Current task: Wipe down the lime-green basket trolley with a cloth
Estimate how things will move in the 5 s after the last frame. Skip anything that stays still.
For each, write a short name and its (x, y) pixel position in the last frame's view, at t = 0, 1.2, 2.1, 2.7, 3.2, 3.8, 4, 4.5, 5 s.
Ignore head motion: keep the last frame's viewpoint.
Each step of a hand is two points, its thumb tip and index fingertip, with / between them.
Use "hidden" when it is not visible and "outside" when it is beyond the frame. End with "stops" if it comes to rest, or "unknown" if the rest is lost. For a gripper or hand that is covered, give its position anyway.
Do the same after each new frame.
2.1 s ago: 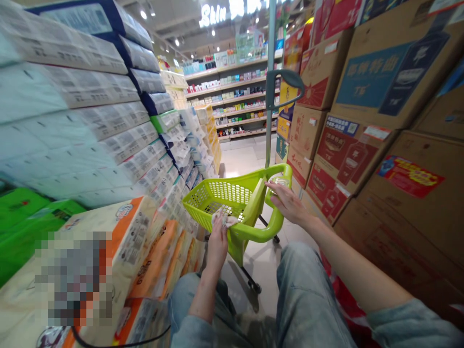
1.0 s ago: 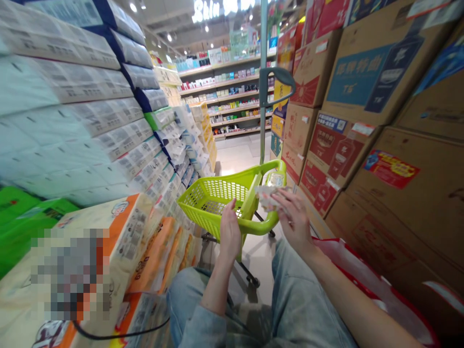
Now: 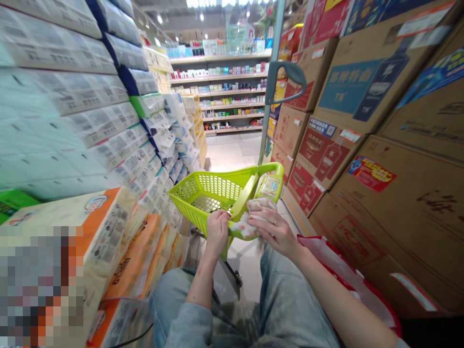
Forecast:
lime-green basket trolley: (225, 198) (223, 197) (229, 195) (229, 196) (228, 193) (227, 193) (227, 193) (230, 193) (231, 190)
whitish cleaning cloth: (251, 218) (263, 175) (265, 172) (265, 200) (265, 197) (266, 191) (268, 190) (272, 194) (276, 188)
left hand: (224, 215)/(232, 223) (224, 218)/(231, 227) (232, 217)/(238, 226) (240, 211)/(245, 218) (246, 201)/(248, 205) (241, 205)/(243, 201) (238, 206)/(238, 201) (239, 206)/(239, 203) (245, 201)/(244, 199)
right hand: (261, 228)/(248, 221) (266, 179)/(260, 176) (269, 171)/(263, 172) (274, 211)/(264, 203) (273, 205)/(264, 195) (273, 189)/(270, 197) (278, 188)/(271, 191) (269, 204)/(266, 194) (267, 199)/(265, 187)

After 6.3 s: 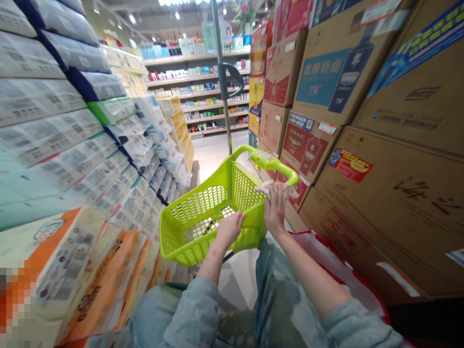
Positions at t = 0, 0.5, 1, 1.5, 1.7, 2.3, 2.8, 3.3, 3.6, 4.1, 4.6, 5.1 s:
lime-green basket trolley: (221, 208) (219, 212) (213, 220) (210, 222) (209, 223) (212, 219) stops
whitish cleaning cloth: (276, 189) (289, 179) (247, 175) (241, 179) (229, 173) (231, 173) (256, 190) (241, 180) (253, 190) (272, 183) (252, 208) (276, 184)
left hand: (243, 216)/(241, 220) (245, 222)/(243, 227) (244, 227)/(242, 235) (247, 227)/(243, 234) (246, 229)/(243, 236) (245, 227)/(243, 234) (245, 227)/(242, 233) (245, 227)/(242, 233) (245, 226)/(242, 230) (246, 223)/(243, 228) (248, 225)/(243, 226) (247, 228)/(246, 224)
right hand: (268, 202)/(271, 186) (276, 184)/(276, 176) (250, 185)/(248, 179) (248, 190)/(242, 178) (236, 182)/(229, 171) (238, 179)/(231, 171) (258, 195)/(257, 192) (246, 186)/(241, 180) (255, 193)/(252, 190) (272, 196)/(272, 181) (257, 223)/(252, 210) (276, 195)/(280, 181)

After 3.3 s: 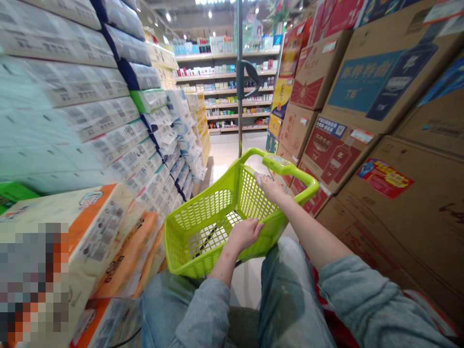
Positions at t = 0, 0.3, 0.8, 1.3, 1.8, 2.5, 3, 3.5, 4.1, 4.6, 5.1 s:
whitish cleaning cloth: (261, 179) (273, 190) (297, 184) (272, 207) (300, 187) (291, 206) (288, 197) (277, 208) (264, 217) (255, 225) (271, 204)
left hand: (262, 225)/(257, 231) (262, 224)/(257, 228) (263, 222)/(258, 226) (264, 223)/(258, 224) (263, 227)/(261, 222) (259, 226)/(260, 222) (257, 227)/(260, 216) (251, 233)/(256, 219) (240, 241)/(244, 230) stops
right hand: (266, 185)/(261, 178) (275, 193)/(272, 190) (295, 198)/(297, 182) (275, 223)/(272, 209) (298, 198)/(304, 185) (287, 215)/(292, 205) (283, 207)/(290, 196) (272, 215)/(276, 204) (264, 219)/(263, 210) (253, 226)/(250, 219) (269, 206)/(270, 201)

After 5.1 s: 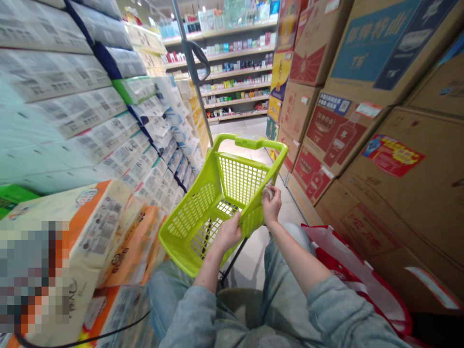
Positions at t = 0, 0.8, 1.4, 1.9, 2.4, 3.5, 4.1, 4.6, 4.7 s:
whitish cleaning cloth: (269, 190) (255, 210) (263, 199) (260, 188) (255, 184) (242, 212) (251, 205) (259, 193) (255, 199)
left hand: (237, 228)/(242, 218) (237, 228)/(242, 216) (237, 227)/(242, 215) (238, 228)/(243, 215) (239, 227)/(245, 215) (231, 239)/(235, 224) (238, 236)/(242, 216) (235, 234)/(237, 221) (236, 231)/(238, 219)
right hand: (266, 193)/(268, 188) (254, 212)/(252, 209) (260, 201)/(260, 199) (259, 192)/(260, 189) (254, 187)/(253, 181) (245, 220)/(242, 212) (252, 209)/(251, 205) (259, 195)/(258, 189) (256, 199)/(255, 195)

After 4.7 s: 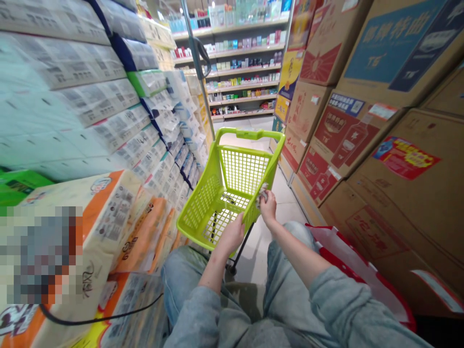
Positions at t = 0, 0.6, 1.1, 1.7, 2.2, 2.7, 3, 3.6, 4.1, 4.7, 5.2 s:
lime-green basket trolley: (230, 191) (228, 189) (231, 188) (235, 186) (238, 186) (240, 187) (243, 187) (250, 187) (253, 185) (248, 182) (242, 179)
whitish cleaning cloth: (262, 195) (259, 188) (254, 218) (260, 209) (267, 192) (268, 196) (268, 192) (275, 197) (272, 207) (271, 213) (273, 194)
left hand: (244, 225)/(245, 214) (242, 217)/(243, 208) (248, 215)/(248, 207) (252, 216)/(254, 205) (260, 207)/(259, 204) (251, 203)/(262, 204) (251, 203)/(262, 202) (252, 222)/(248, 229) (253, 222)/(248, 228) (251, 216)/(247, 224) (253, 214)/(250, 222)
right hand: (263, 195)/(262, 191) (260, 192)/(259, 188) (253, 222)/(252, 219) (259, 216)/(258, 213) (268, 195)/(267, 190) (268, 197)/(268, 190) (267, 193)/(265, 189) (273, 200)/(271, 196) (271, 210)/(266, 205) (274, 217)/(270, 211) (272, 191)/(269, 190)

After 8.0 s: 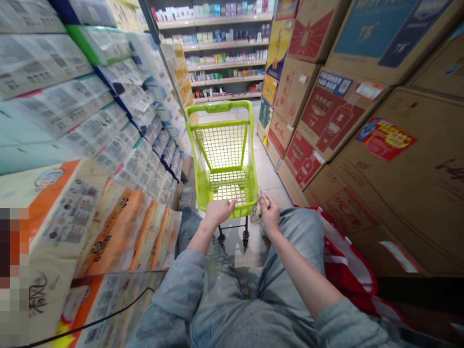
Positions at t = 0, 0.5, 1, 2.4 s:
whitish cleaning cloth: (259, 207) (253, 216) (251, 219) (250, 211)
left hand: (236, 200)/(229, 208) (232, 205)/(229, 211) (246, 204)/(242, 210) (243, 204)/(238, 213)
right hand: (263, 200)/(262, 195) (255, 211)/(256, 209) (254, 210)/(255, 210) (254, 205)/(257, 205)

